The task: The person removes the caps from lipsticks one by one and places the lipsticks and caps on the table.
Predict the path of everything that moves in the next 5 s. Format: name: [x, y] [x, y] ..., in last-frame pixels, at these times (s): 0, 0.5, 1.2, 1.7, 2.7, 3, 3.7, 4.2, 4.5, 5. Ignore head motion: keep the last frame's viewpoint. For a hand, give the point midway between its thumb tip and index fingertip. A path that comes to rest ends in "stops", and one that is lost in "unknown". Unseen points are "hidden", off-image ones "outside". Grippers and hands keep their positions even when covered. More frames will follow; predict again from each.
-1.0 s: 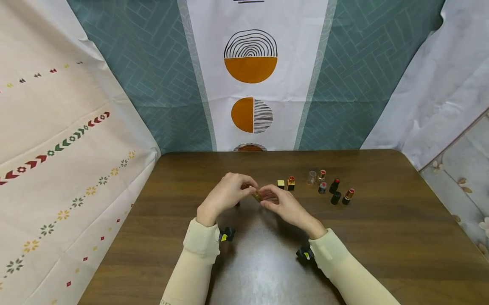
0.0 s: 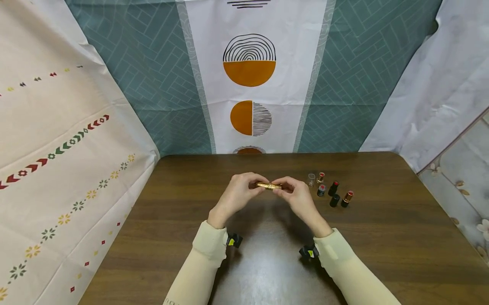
gold lipstick tube: [276, 187] [279, 184] [281, 180] [282, 180] [287, 172] [288, 172] [292, 170] [294, 175] [299, 181] [306, 187]
gold lipstick cap: [264, 186] [266, 183] [268, 179] [268, 179] [262, 177] [264, 177] [272, 179] [279, 185] [284, 187] [293, 190]
left hand: [265, 188] [270, 186] [272, 180] [271, 181] [266, 178] [268, 178] [275, 181] [282, 185] [286, 188] [294, 191]
right hand: [270, 188] [273, 184] [276, 180] [277, 180] [289, 175] [290, 174] [294, 173] [292, 180] [298, 184] [303, 190]

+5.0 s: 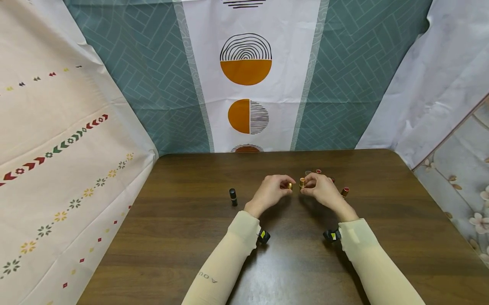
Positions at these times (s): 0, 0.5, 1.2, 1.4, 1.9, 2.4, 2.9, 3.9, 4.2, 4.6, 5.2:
gold lipstick tube: [303, 184] [306, 188] [309, 191] [308, 191] [309, 194] [308, 194] [309, 193] hidden hidden hidden [309, 193]
gold lipstick cap: [290, 186] [294, 190] [299, 195] stops
left hand: [291, 188] [296, 191] [301, 197] [300, 197] [299, 197] [299, 197] [298, 191] [275, 184] [260, 182] [244, 186] [244, 190]
right hand: [300, 187] [303, 190] [305, 195] [306, 195] [305, 197] [305, 197] [303, 189] [285, 189] [280, 192] [275, 196] [266, 198]

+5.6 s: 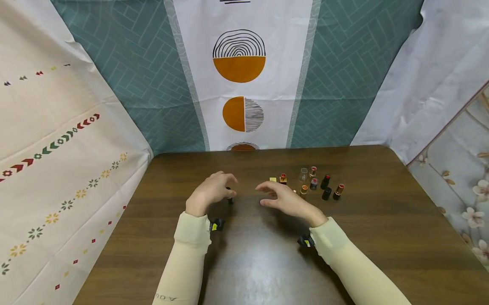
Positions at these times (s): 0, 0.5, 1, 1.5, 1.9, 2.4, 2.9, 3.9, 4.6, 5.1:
black lipstick tube with pink tip: [230, 201] [230, 201] [230, 201] [234, 203] [241, 199] [246, 196] [249, 192] [260, 184] [265, 182] [273, 174]
black lipstick cap: [228, 190] [228, 190] [228, 191] [228, 191] [235, 189] [239, 187] [241, 184] [247, 180] [248, 178] [233, 167]
left hand: [234, 190] [232, 191] [231, 192] [231, 194] [238, 190] [242, 189] [244, 187] [253, 184] [255, 180] [237, 169]
right hand: [256, 196] [256, 195] [251, 196] [246, 196] [246, 194] [243, 194] [243, 193] [253, 185] [255, 183] [270, 176]

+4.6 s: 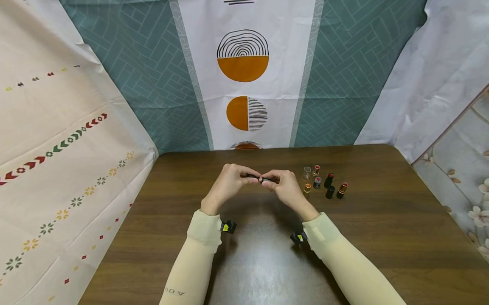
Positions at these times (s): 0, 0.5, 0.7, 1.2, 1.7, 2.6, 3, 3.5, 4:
black lipstick tube with pink tip: [268, 180] [276, 173] [275, 173] [276, 174] [275, 175] [277, 176] [277, 178] [277, 180] [278, 182]
black lipstick cap: [251, 176] [236, 165] [242, 169] [247, 172] [249, 176] [258, 180] [261, 181] [262, 183] [265, 186]
left hand: [258, 179] [241, 167] [248, 170] [253, 175] [253, 178] [260, 180] [260, 182] [263, 184] [266, 187]
right hand: [259, 181] [273, 174] [271, 174] [271, 175] [271, 177] [272, 179] [272, 181] [273, 183] [275, 186]

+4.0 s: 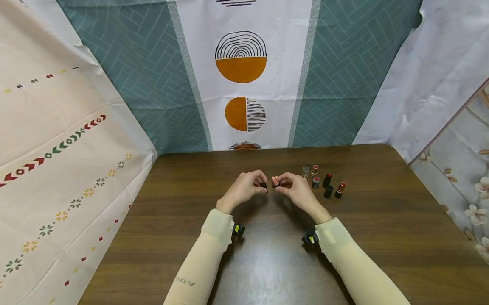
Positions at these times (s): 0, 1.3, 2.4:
black lipstick tube with pink tip: [277, 182] [278, 193] [278, 194]
black lipstick cap: [264, 186] [269, 193] [269, 196]
left hand: [265, 187] [271, 196] [270, 199]
right hand: [274, 186] [276, 195] [277, 196]

